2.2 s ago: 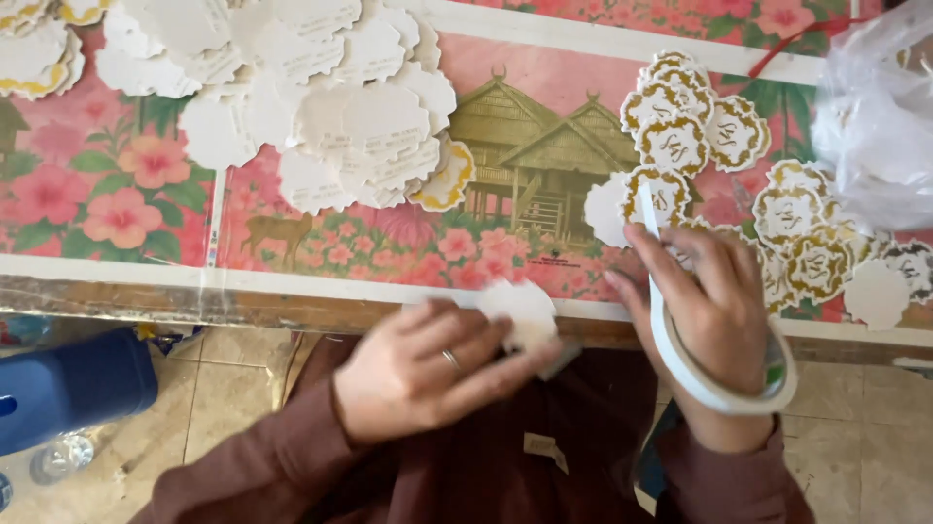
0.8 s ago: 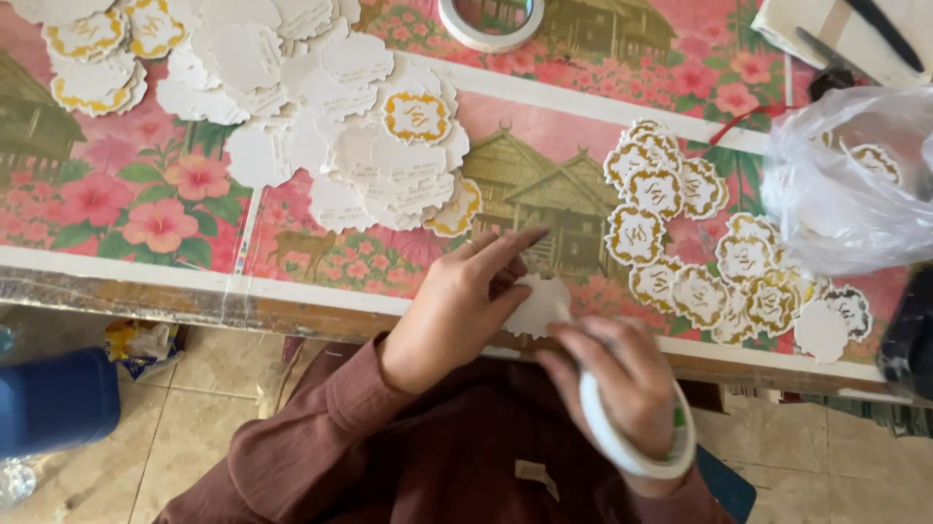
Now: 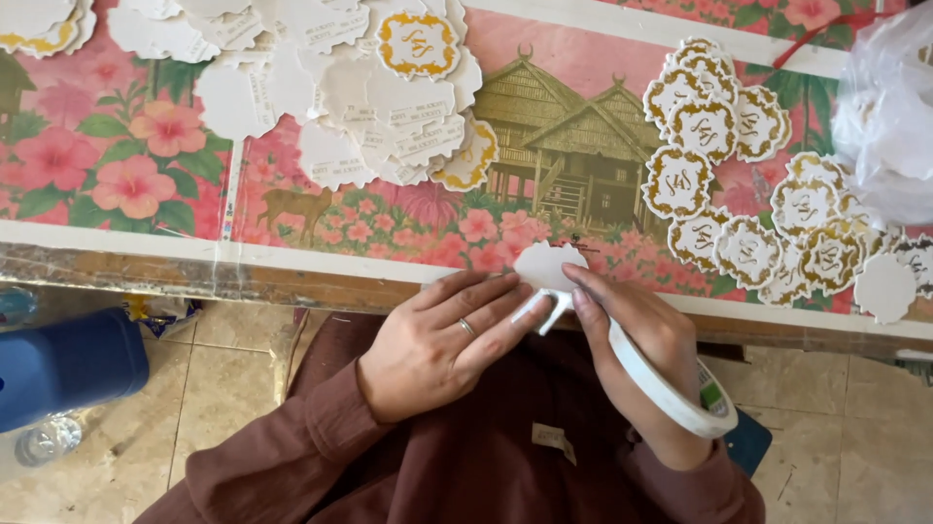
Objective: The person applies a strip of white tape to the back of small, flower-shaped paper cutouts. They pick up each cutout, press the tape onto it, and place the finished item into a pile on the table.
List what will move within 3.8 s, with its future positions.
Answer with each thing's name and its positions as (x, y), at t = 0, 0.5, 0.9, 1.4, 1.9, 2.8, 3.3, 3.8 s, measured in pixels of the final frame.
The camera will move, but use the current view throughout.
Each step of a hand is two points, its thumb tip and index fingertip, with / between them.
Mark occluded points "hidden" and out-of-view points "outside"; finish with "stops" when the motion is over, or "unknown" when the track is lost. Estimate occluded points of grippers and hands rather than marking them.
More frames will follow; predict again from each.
white tape roll: (672, 378) (672, 466) (785, 297) (750, 287) (765, 327) (763, 355) (768, 381) (722, 421)
small cutter blade: (554, 310) (576, 299) (609, 355) (637, 163) (705, 150) (691, 143) (643, 329) (596, 264)
white and gold paper cutout: (551, 274) (551, 274) (544, 292) (410, 13) stops
white and gold paper cutout: (678, 182) (678, 182) (678, 182) (659, 189) (657, 213) (636, 244) (589, 284) (573, 282)
left hand: (501, 329)/(544, 304) (559, 338)/(570, 291) (552, 343)/(604, 346) (590, 240)/(622, 152) (639, 244)/(700, 132) (642, 257)/(687, 137) (567, 302)/(643, 314) (565, 337)/(586, 267)
right hand: (579, 297)/(568, 268) (588, 349)/(603, 391) (658, 228)/(717, 174) (643, 221)/(673, 188) (743, 245)/(761, 226) (687, 267)/(715, 239) (695, 288)/(705, 248) (625, 337)/(646, 294)

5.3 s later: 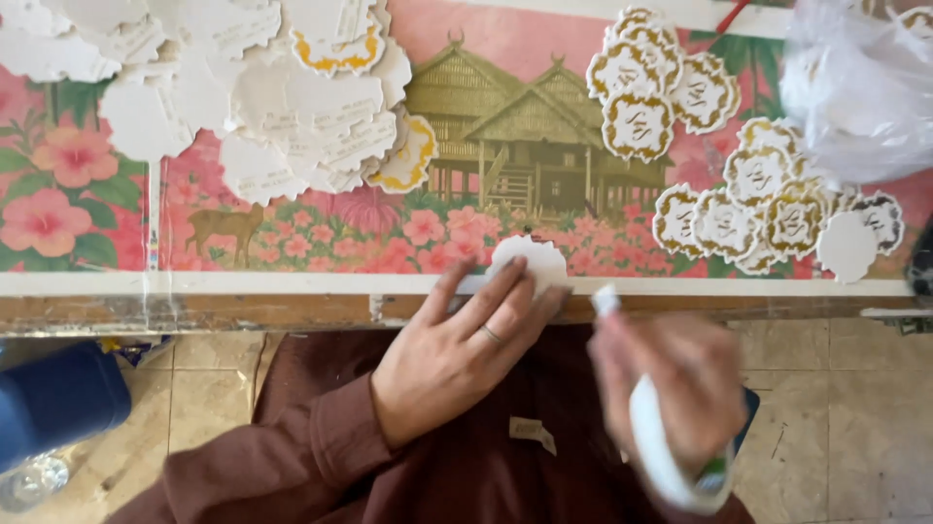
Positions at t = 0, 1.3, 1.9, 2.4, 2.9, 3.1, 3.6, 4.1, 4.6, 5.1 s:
white tape roll: (679, 448) (713, 380) (737, 398) (733, 399) (663, 382) (716, 377) (687, 361) (691, 456) (714, 510) (682, 387)
small cutter blade: hidden hidden (660, 245) (572, 182) (563, 213) (557, 272) (576, 301) (586, 285) (594, 266) (605, 243)
white and gold paper cutout: (528, 269) (348, 111) stops
white and gold paper cutout: (682, 218) (672, 252) (669, 274) (599, 292) (558, 277) (555, 278) (555, 269) (559, 271) (556, 269) (538, 243)
white and gold paper cutout: hidden hidden hidden hidden hidden (506, 260) (511, 259) (516, 256) (510, 261) (493, 230)
left hand: (514, 335)/(560, 299) (364, 405)/(341, 333) (628, 343)/(660, 238) (573, 283)/(571, 167) (530, 276)/(548, 210) (512, 306)/(551, 264) (522, 320)/(564, 293) (554, 323)/(585, 276) (546, 320)/(588, 282) (531, 263)/(592, 233)
right hand: (597, 346)/(618, 329) (622, 284)/(654, 252) (679, 299)/(687, 268) (666, 319)/(669, 289) (562, 292)/(570, 270) (629, 288)/(629, 261) (580, 294)/(566, 262) (589, 374)/(578, 361) (654, 428)/(666, 417) (614, 294)/(613, 267)

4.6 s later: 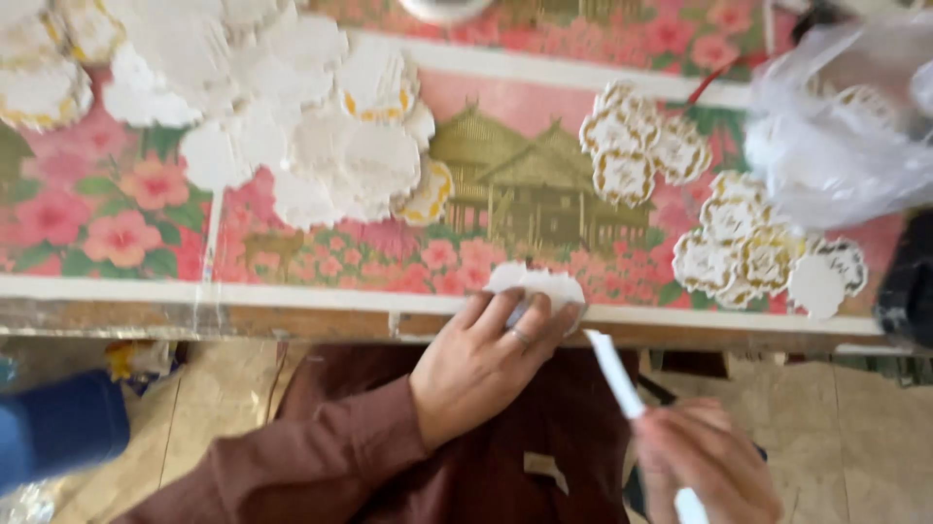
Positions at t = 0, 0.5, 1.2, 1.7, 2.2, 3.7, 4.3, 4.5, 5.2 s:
white tape roll: (691, 507) (661, 397) (678, 396) (688, 408) (702, 410) (640, 351) (632, 369) (662, 380) (731, 289)
small cutter blade: (583, 288) (590, 266) (504, 169) (540, 334) (455, 195) (519, 282) (529, 281) (541, 263) (587, 195)
white and gold paper cutout: (551, 295) (538, 271) (463, 170) (428, 146) stops
white and gold paper cutout: (512, 282) (498, 252) (495, 271) (489, 309) (496, 296) (511, 249) (521, 255) (524, 264) (422, 190)
left hand: (542, 337)/(578, 303) (529, 284)/(579, 256) (438, 180)/(473, 157) (489, 348)/(529, 323) (477, 282)/(450, 186) (480, 312)/(506, 273) (486, 317)/(522, 278) (526, 337)/(531, 282) (377, 232)/(387, 203)
right hand: (638, 435)/(647, 422) (601, 315)/(599, 291) (621, 320)/(630, 306) (633, 327)/(637, 306) (651, 330)/(657, 308) (547, 289)/(542, 288) (562, 290)/(562, 267) (598, 303)/(601, 288) (658, 209)/(675, 186)

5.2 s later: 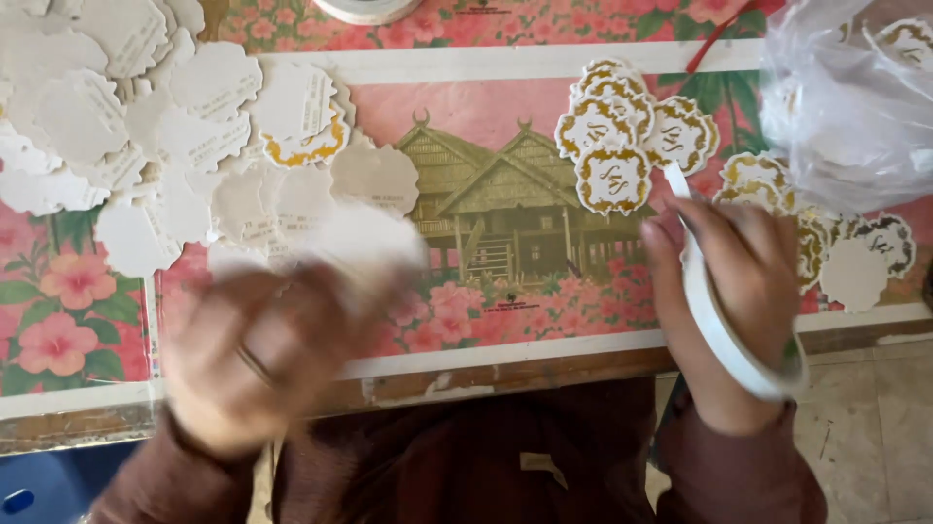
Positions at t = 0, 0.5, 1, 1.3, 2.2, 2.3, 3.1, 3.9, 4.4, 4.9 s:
white tape roll: (741, 323) (689, 334) (733, 392) (750, 442) (868, 491) (833, 473) (739, 395) (738, 413) (775, 445) (697, 479)
small cutter blade: (557, 238) (592, 172) (692, 214) (700, 205) (718, 177) (648, 197) (654, 216) (744, 286) (587, 377) (541, 353)
white and gold paper cutout: (364, 250) (314, 218) stops
white and gold paper cutout: (614, 180) (598, 221) (665, 233) (658, 236) (625, 294) (607, 287) (612, 290) (568, 317) (531, 338) (514, 318)
left hand: (316, 317)/(320, 283) (562, 261)/(583, 160) (617, 279)/(683, 207) (631, 264)/(703, 205) (619, 258)/(709, 165) (602, 311)/(649, 194) (593, 271)/(651, 203) (647, 364)/(729, 284) (516, 369)/(581, 364) (533, 425)/(527, 351)
right hand: (648, 227)/(667, 198) (591, 254)/(625, 209) (677, 293)/(668, 271) (692, 319)/(678, 304) (844, 432)/(854, 355) (790, 375)/(806, 333) (645, 293)/(659, 270) (643, 326)/(662, 308) (690, 349)/(701, 319) (598, 392)/(602, 336)

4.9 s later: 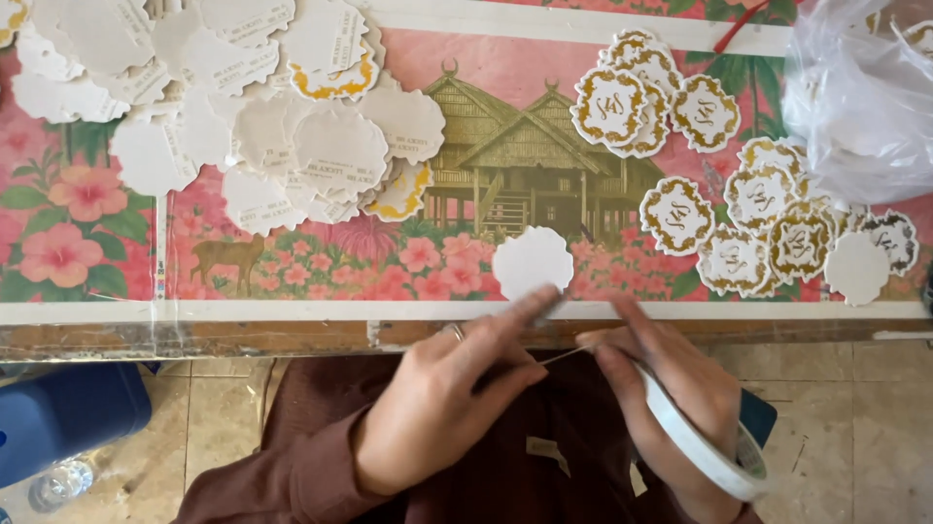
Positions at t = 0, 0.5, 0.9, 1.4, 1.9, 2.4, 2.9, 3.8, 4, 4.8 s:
white tape roll: (700, 432) (802, 374) (716, 365) (697, 356) (682, 370) (677, 399) (783, 363) (737, 357) (766, 375) (710, 348)
small cutter blade: (555, 301) (558, 224) (548, 248) (567, 265) (577, 312) (553, 302) (570, 370) (643, 220) (654, 227) (547, 193)
white and gold paper cutout: (532, 265) (542, 273) (527, 287) (547, 281) (538, 278) (534, 278) (522, 320) (290, 74) stops
white and gold paper cutout: (676, 215) (676, 215) (676, 215) (676, 215) (676, 215) (676, 215) (676, 215) (592, 277) (594, 265) (564, 283)
white and gold paper cutout: (733, 259) (733, 259) (733, 259) (733, 259) (733, 259) (733, 259) (726, 256) (662, 258) (702, 253) (704, 250)
left hand: (540, 374)/(544, 295) (526, 281)/(544, 218) (496, 291)/(533, 236) (505, 295)/(554, 252) (532, 352)/(572, 309) (543, 350)/(554, 300) (513, 374)/(571, 363) (578, 272)/(637, 204) (601, 271)/(651, 213) (559, 286)/(552, 179)
right hand: (606, 348)/(617, 291) (686, 296)/(695, 260) (609, 302)/(599, 267) (587, 298)/(581, 279) (589, 294)/(584, 283) (593, 315)/(611, 276) (705, 267)/(724, 248) (637, 281)/(676, 244) (704, 272)/(722, 251) (601, 287)/(608, 276)

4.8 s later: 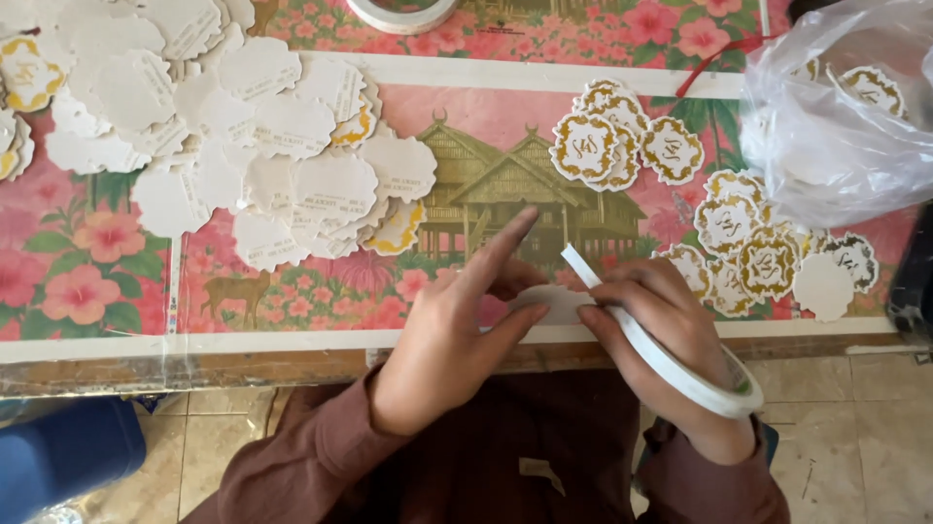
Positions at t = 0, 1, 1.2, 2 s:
white tape roll: (685, 364) (668, 348) (678, 351) (671, 395)
small cutter blade: (528, 226) (526, 313) (546, 316) (543, 252)
white and gold paper cutout: (551, 307) (526, 291) stops
left hand: (543, 309)/(530, 213) (481, 347)/(519, 307) (511, 358)/(542, 313) (535, 344)/(539, 244)
right hand: (583, 310)/(589, 299) (561, 307)/(552, 271) (586, 288)/(585, 270) (611, 301)/(612, 287)

